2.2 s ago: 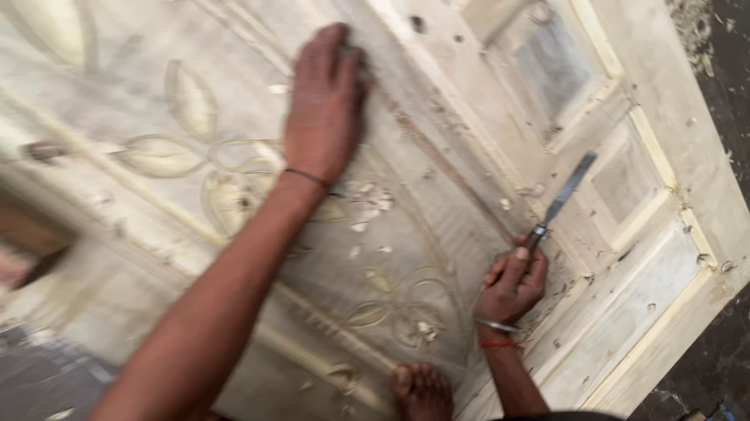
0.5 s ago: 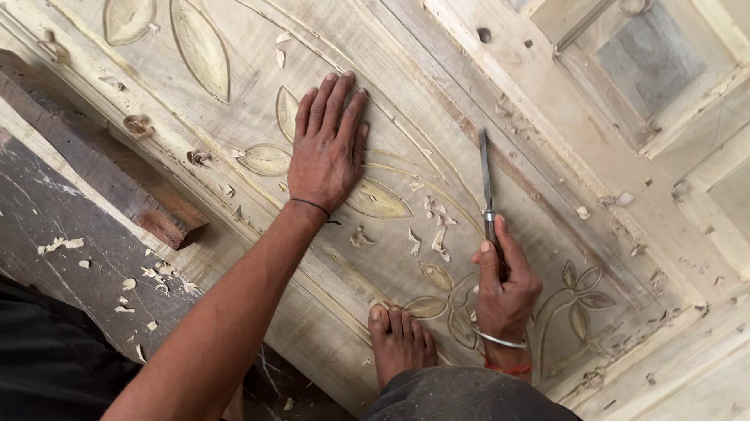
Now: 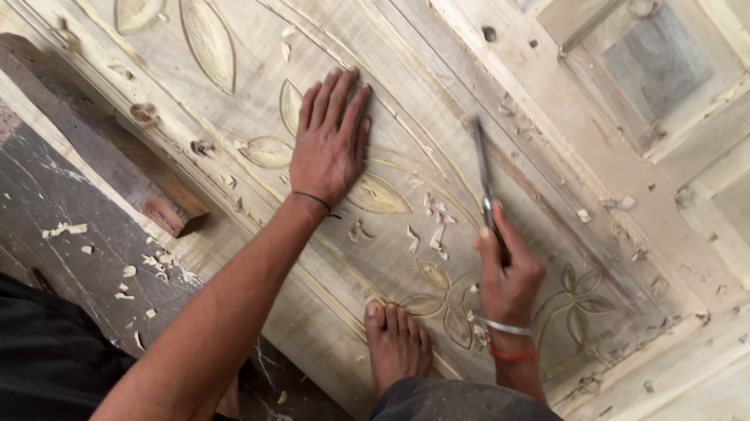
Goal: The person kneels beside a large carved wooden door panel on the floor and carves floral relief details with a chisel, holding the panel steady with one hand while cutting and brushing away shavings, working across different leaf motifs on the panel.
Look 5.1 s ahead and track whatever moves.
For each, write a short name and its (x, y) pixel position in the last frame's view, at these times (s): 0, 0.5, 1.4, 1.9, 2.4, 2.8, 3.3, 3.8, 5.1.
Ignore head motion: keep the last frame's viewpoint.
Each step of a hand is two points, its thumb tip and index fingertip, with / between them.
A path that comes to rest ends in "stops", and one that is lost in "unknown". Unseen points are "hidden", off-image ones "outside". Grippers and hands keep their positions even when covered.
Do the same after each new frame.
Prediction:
steel chisel with dark handle: (487, 199) (494, 204) (485, 190) (484, 186) (486, 188) (476, 174) (484, 185) (479, 184) (477, 171)
right hand: (488, 233)/(502, 205) (494, 242)/(508, 214) (487, 230)/(499, 202) (487, 226)/(500, 196) (483, 222)/(495, 192) (480, 217)/(493, 189) (481, 217)/(494, 187) (476, 213)/(489, 183) (477, 205)/(489, 176)

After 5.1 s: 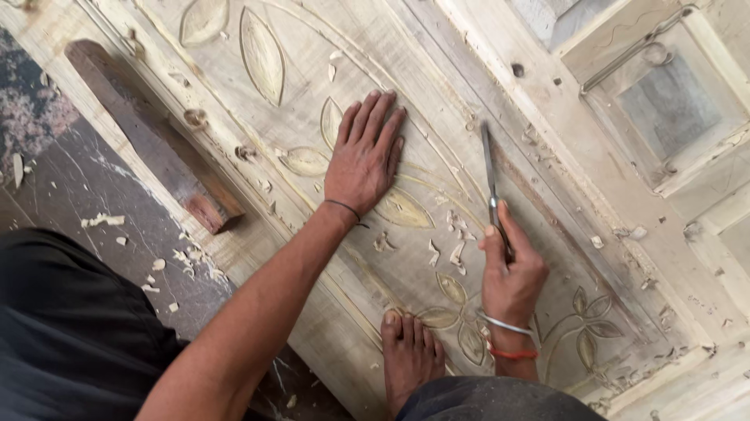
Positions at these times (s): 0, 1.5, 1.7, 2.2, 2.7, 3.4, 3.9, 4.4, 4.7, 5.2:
steel chisel with dark handle: (492, 194) (492, 196) (484, 183) (481, 178) (486, 185) (485, 183) (484, 187) (484, 184) (484, 183) (476, 169)
right hand: (490, 227)/(503, 199) (487, 221)/(499, 194) (485, 220)/(499, 194) (484, 217)/(496, 191) (484, 210)/(494, 181) (484, 219)/(497, 195) (481, 216)/(494, 188) (482, 215)/(494, 188) (481, 211)/(493, 185) (478, 204)/(490, 178)

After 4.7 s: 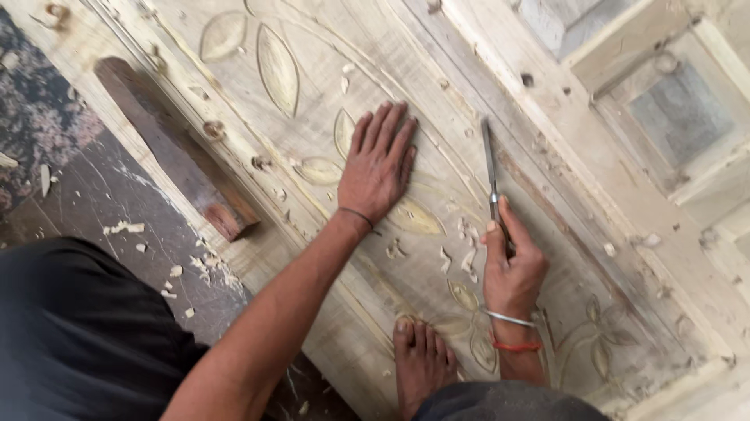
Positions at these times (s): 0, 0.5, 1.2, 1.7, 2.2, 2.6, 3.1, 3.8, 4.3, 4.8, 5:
steel chisel with dark handle: (493, 191) (486, 177) (467, 159) (519, 242) (504, 228) (511, 234) (509, 234) (513, 231) (520, 237) (519, 234) (516, 227)
left hand: (412, 148)/(410, 116) (413, 149)/(410, 115) (409, 148)/(407, 115) (398, 144)/(397, 113) (390, 141)/(390, 109) (389, 141)/(390, 108) (391, 143)/(392, 109) (395, 143)/(393, 111) stops
right hand: (491, 218)/(502, 192) (488, 211)/(500, 185) (470, 193)/(479, 167) (515, 272)/(530, 247) (503, 266)/(517, 240) (508, 267)/(522, 241) (509, 269)/(523, 245) (515, 268)/(527, 242) stops

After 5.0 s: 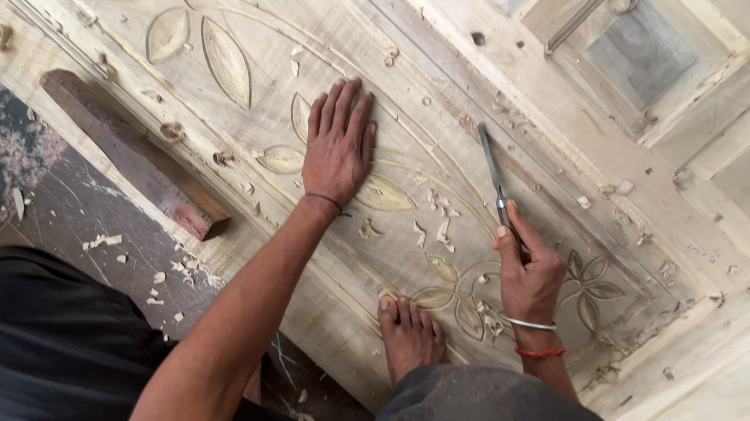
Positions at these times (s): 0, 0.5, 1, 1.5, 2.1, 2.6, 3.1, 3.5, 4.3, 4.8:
steel chisel with dark handle: (499, 195) (497, 192) (497, 196) (485, 180) (495, 190) (491, 185) (495, 187) (492, 177) stops
right hand: (503, 232)/(514, 204) (502, 229)/(512, 202) (497, 225)/(507, 198) (494, 215)/(504, 187) (498, 226)/(510, 199) (495, 223)/(506, 195) (498, 213)/(507, 185) (496, 215)/(508, 188) (494, 212)/(505, 183) (493, 211)/(504, 182)

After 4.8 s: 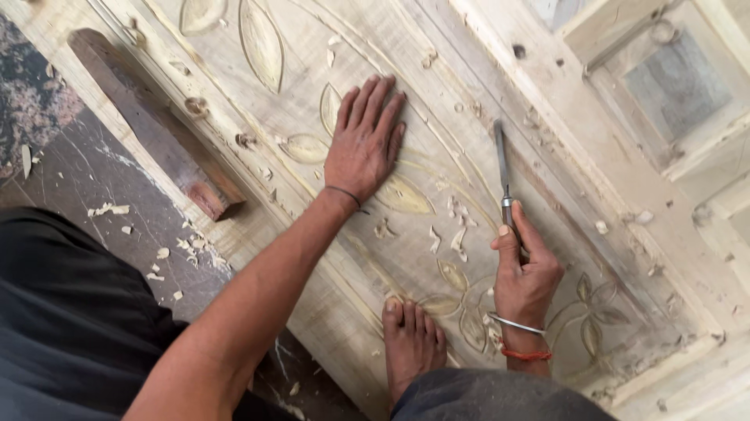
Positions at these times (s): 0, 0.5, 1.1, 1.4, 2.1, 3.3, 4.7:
steel chisel with dark handle: (506, 193) (500, 189) (496, 188) (498, 188) (495, 180) (494, 180) (488, 169)
right hand: (502, 224)/(517, 197) (501, 224)/(516, 198) (496, 223)/(511, 196) (498, 221)/(512, 194) (493, 216)/(507, 188) (494, 208)/(506, 179) (489, 200)/(502, 174)

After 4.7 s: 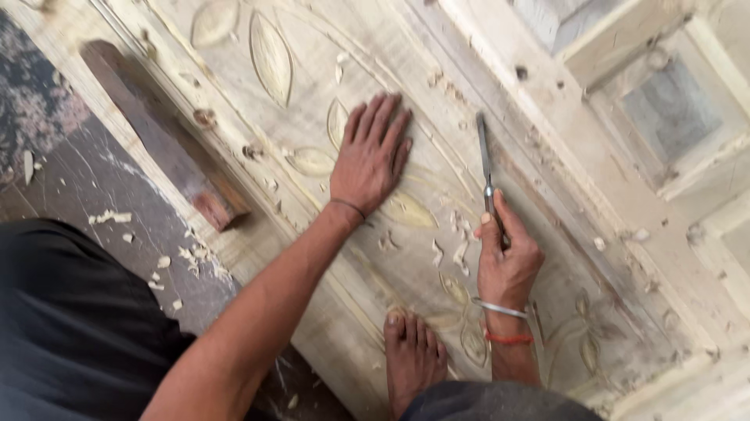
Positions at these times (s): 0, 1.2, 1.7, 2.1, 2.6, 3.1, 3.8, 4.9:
steel chisel with dark handle: (487, 184) (492, 184) (488, 179) (482, 166) (513, 167) (514, 173) (583, 217) (533, 203)
dark wooden mallet block: (164, 134) (164, 134) (164, 134) (164, 134) (164, 134) (172, 139) (148, 241) (70, 284)
left hand: (409, 141)/(405, 108) (412, 142)/(408, 108) (412, 142)/(409, 109) (411, 141)/(408, 109) (403, 115)/(409, 97) (162, 58)/(100, 30) (237, 267)/(236, 260) (254, 312)/(234, 311)
right hand: (488, 214)/(501, 188) (488, 209)/(501, 182) (488, 208)/(500, 180) (479, 193)/(488, 164) (505, 197)/(520, 174) (504, 203)/(514, 187) (559, 242)/(554, 234) (526, 236)/(542, 214)

